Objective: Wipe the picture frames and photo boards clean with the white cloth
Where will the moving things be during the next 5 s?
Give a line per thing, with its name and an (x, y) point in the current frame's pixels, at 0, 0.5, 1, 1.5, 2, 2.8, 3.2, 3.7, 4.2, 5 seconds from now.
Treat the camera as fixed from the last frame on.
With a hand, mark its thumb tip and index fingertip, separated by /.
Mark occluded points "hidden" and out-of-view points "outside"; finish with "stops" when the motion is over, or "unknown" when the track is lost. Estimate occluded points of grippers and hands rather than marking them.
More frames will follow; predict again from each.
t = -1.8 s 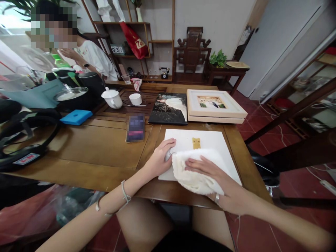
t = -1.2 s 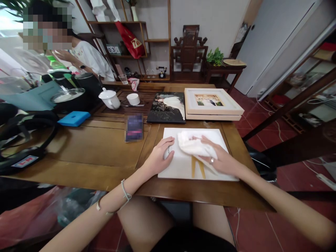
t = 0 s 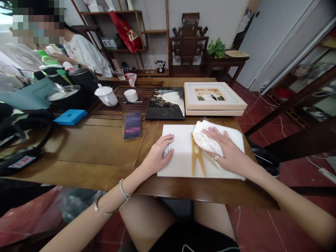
white cloth: (218, 140) (222, 155) (221, 136) (234, 177) (217, 136) (208, 143) (200, 169) (203, 140) (202, 135) (197, 137)
right hand: (206, 152)/(203, 131) (219, 171)/(207, 157) (208, 143)/(206, 137) (222, 216)/(208, 178) (216, 152)/(201, 138) (201, 156)/(194, 139) (209, 188)/(188, 165) (201, 150)/(191, 136) (202, 132)/(195, 132) (194, 146)/(186, 132)

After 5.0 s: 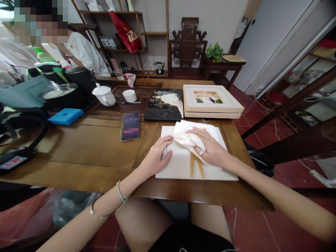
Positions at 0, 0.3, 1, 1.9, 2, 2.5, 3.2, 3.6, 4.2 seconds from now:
white cloth: (195, 139) (176, 133) (189, 160) (190, 169) (191, 151) (181, 133) (222, 170) (213, 134) (218, 137)
left hand: (171, 151)/(176, 143) (172, 151)/(175, 144) (167, 144)/(174, 141) (167, 147)/(174, 141) stops
right hand: (193, 148)/(184, 134) (171, 131)/(167, 130) (187, 181)/(177, 158) (192, 186)/(177, 168) (191, 166)/(181, 153) (176, 130)/(171, 130) (235, 185)/(208, 166) (211, 146)/(199, 132) (215, 143)/(206, 128)

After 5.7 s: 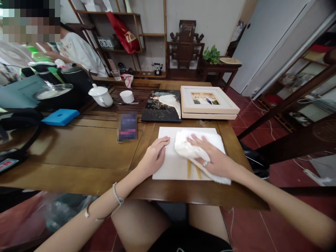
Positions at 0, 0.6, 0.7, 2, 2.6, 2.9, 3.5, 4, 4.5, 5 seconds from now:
white cloth: (200, 150) (187, 166) (188, 148) (191, 134) (221, 167) (212, 137) (217, 151) (222, 166) (207, 140) (188, 172)
right hand: (194, 158)/(185, 140) (197, 189)/(175, 163) (192, 165)/(177, 146) (185, 130)/(183, 129) (217, 168)/(208, 153) (204, 133)/(202, 132) (215, 156)/(206, 142) (222, 172)/(211, 156) (199, 139)/(195, 126) (202, 190)/(177, 172)

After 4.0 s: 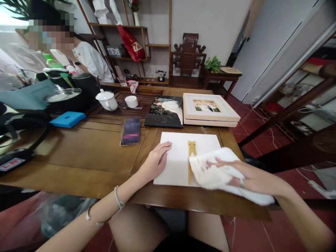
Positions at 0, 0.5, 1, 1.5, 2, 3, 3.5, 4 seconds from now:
white cloth: (223, 173) (208, 146) (192, 178) (174, 178) (174, 142) (109, 177) stops
white photo board with couple close-up: (193, 160) (193, 160) (193, 160) (193, 160) (193, 160) (196, 164) (208, 185) (207, 139)
left hand: (167, 153)/(174, 149) (166, 153)/(174, 149) (167, 153)/(174, 148) (159, 144)/(166, 140) (159, 148)/(149, 133) (120, 209)/(124, 200) (140, 203)/(146, 190) (178, 150)/(167, 128)
right hand: (223, 179)/(212, 162) (200, 145)/(196, 132) (203, 197)/(178, 177) (174, 200)/(159, 172) (167, 150)/(162, 140) (192, 215)/(191, 182) (221, 217)/(205, 206) (246, 132)/(235, 133)

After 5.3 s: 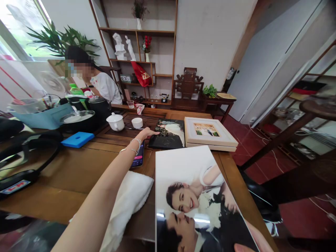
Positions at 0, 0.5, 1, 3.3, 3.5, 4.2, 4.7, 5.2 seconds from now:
white photo board with couple close-up: (197, 203) (180, 179) (166, 159) hidden (169, 133) stops
dark wedding photo board: (168, 134) (156, 120) (140, 103) (159, 140) (173, 169) (202, 195) (199, 186) (197, 186)

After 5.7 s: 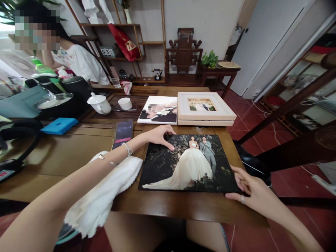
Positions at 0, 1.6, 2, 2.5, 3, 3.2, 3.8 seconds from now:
white cloth: (105, 193) (211, 193) (211, 199) (205, 171) (208, 172) (208, 174) (211, 152)
left hand: (174, 150)/(177, 138) (184, 203)/(187, 186) (189, 185)/(190, 177) (152, 162)/(148, 152) (158, 161)/(162, 154) (158, 159)/(163, 151) (157, 160)/(161, 151)
right hand: (226, 192)/(226, 169) (234, 205)/(209, 191) (225, 214)/(208, 198) (215, 190)/(201, 176) (215, 189)/(203, 175) (215, 189)/(203, 175) (217, 165)/(201, 147)

